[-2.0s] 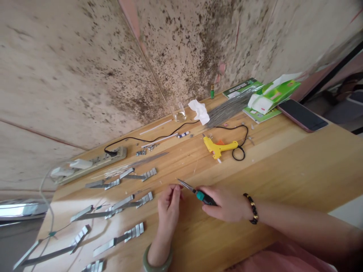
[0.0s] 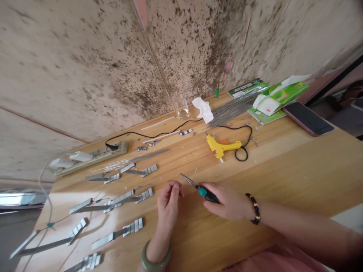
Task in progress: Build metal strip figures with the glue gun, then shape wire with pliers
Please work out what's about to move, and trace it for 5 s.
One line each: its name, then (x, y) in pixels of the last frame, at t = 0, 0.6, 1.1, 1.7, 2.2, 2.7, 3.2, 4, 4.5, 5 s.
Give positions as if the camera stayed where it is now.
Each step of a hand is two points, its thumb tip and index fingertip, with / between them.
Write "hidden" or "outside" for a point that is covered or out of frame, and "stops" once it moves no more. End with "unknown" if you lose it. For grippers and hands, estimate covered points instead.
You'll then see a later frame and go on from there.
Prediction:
teal-handled needle-nose pliers: (201, 190) (202, 191) (202, 190) (201, 189) (202, 189) (202, 190) (202, 192) (204, 194) (203, 192) (215, 163)
short dark wire piece: (180, 184) (180, 183) (181, 182) (181, 181) (181, 182) (178, 181) (179, 182) (181, 183) (172, 179) (176, 175)
left hand: (177, 184)/(181, 190) (177, 184)/(181, 192) (179, 184)/(183, 186) (178, 182)/(185, 184) (180, 184)/(186, 190) (175, 181)/(181, 184) (175, 182)/(182, 187) (179, 185)/(186, 193) (168, 181)/(175, 185) (177, 176)/(180, 175)
right hand: (205, 202)/(196, 191) (204, 202)/(197, 190) (205, 202)/(198, 194) (205, 201)/(201, 196) (206, 202)/(205, 200) (206, 203)/(204, 201) (206, 205)/(199, 198) (208, 205)/(203, 203) (206, 206)/(198, 197) (215, 173)/(209, 162)

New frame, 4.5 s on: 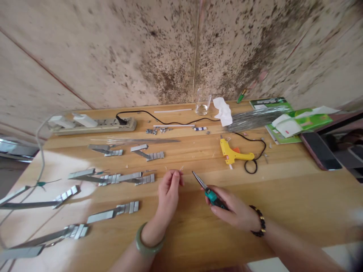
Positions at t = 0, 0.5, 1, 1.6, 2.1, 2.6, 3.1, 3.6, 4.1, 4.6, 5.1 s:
teal-handled needle-nose pliers: (209, 193) (231, 169) (232, 165) (227, 165) (229, 164) (227, 163) (223, 174) (208, 206) stops
short dark wire piece: (180, 172) (182, 169) (180, 166) (182, 168) (206, 168) (186, 169) stops
long thin pale wire: hidden hidden hidden hidden hidden hidden (184, 189) (186, 186) (191, 203) (194, 204) (195, 204)
left hand: (178, 173)/(182, 179) (184, 170)/(186, 170) (175, 171)/(179, 165) (181, 170)/(181, 172) (208, 170)/(207, 168) (200, 189)/(198, 187) (184, 200)/(183, 194) (183, 199)/(186, 198) (190, 204)/(192, 206) (193, 206)/(196, 207) (194, 206)/(196, 206)
right hand: (211, 208)/(203, 197) (230, 180)/(224, 166) (230, 173)/(226, 161) (225, 171)/(221, 162) (226, 170)/(221, 162) (223, 170)/(220, 161) (222, 186)/(215, 172) (214, 224)/(198, 211) (213, 226)/(200, 215) stops

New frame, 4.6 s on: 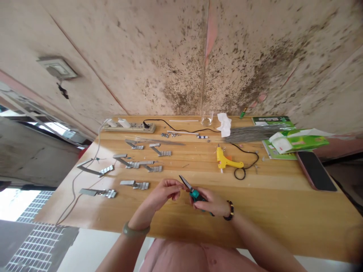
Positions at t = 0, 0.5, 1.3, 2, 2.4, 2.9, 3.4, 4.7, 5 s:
teal-handled needle-nose pliers: (194, 193) (195, 193) (205, 176) (208, 174) stops
long thin pale wire: (184, 187) (184, 186) (185, 169) (193, 176) (203, 177) (203, 177) (200, 183) (203, 180) (202, 181)
left hand: (183, 187)/(185, 190) (183, 186)/(185, 189) (182, 182)/(182, 184) (191, 189)/(190, 191) (198, 196)/(198, 199) (199, 193)/(198, 197) (200, 191)/(197, 195) (196, 180)/(195, 180) (199, 183)/(198, 184)
right hand: (194, 205)/(188, 199) (195, 205)/(189, 198) (206, 182)/(207, 170) (205, 180)/(203, 171) (203, 181)/(200, 183) (201, 182)/(199, 186) (200, 183)/(198, 183) (200, 188)/(197, 178) (205, 180)/(199, 181)

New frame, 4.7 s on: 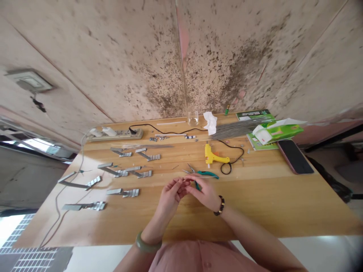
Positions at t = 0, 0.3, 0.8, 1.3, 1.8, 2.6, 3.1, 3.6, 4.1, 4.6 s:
long thin pale wire: (190, 179) (189, 180) (190, 180) (189, 180) (189, 183) (195, 174) (196, 173) (184, 186) (190, 203) (190, 182)
left hand: (184, 181)/(184, 181) (186, 183)/(186, 184) (186, 184)/(186, 186) (185, 185)/(186, 187) (187, 189)/(188, 192) (189, 190)/(191, 193) (189, 189)/(190, 193) (182, 186)/(183, 188) (181, 182)/(180, 184) (181, 183)/(180, 186)
right hand: (187, 187)/(184, 178) (191, 179)/(187, 181) (191, 178)/(187, 182) (191, 178)/(187, 183) (187, 182)/(188, 188) (189, 181)/(189, 187) (190, 177)/(188, 184) (185, 190)/(179, 189) (180, 200)/(176, 188) (185, 190)/(182, 182)

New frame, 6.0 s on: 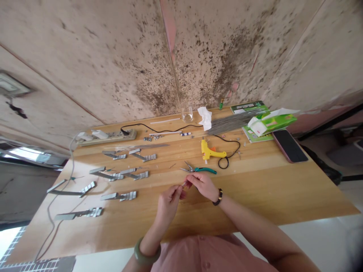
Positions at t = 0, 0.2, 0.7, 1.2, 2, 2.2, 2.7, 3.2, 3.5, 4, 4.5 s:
teal-handled needle-nose pliers: (196, 170) (196, 170) (196, 170) (195, 174) (186, 178) (185, 181) (186, 185) stops
long thin pale wire: (187, 181) (185, 183) (176, 171) (167, 168) (171, 164) (173, 179) (180, 183) (180, 184) (179, 184) (180, 184) (181, 182)
left hand: (183, 188)/(186, 192) (185, 189)/(186, 186) (175, 184)/(176, 182) (168, 182)/(169, 182) (166, 179)/(169, 181) (170, 179)/(172, 183) (178, 184)/(182, 186) (177, 185)/(181, 185) (178, 186)/(182, 186) (178, 186)/(182, 186) (179, 184)/(183, 183)
right hand: (187, 176)/(184, 184) (185, 179)/(183, 186) (188, 176)/(187, 166) (194, 182)/(197, 168) (192, 180)/(182, 186) (188, 183)/(181, 186) (185, 193)/(179, 189) (186, 196)/(179, 191) (187, 196)/(180, 192) (187, 197)/(182, 192) (188, 193)/(184, 189)

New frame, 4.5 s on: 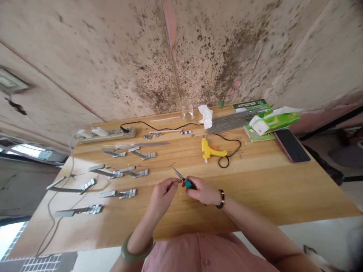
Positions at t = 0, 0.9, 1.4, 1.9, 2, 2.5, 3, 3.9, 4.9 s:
teal-handled needle-nose pliers: (187, 184) (191, 174) (185, 186) stops
long thin pale wire: (180, 181) (175, 178) (168, 175) (169, 176) stops
left hand: (178, 182)/(182, 182) (174, 179)/(176, 179) (168, 177)/(170, 174) (168, 179)/(170, 175) (169, 179)/(170, 176) stops
right hand: (187, 192)/(184, 188) (191, 179)/(186, 178) (184, 198)/(179, 191) (184, 196)/(180, 191) (185, 196)/(180, 191) (184, 196)/(181, 193) (185, 195)/(182, 194) stops

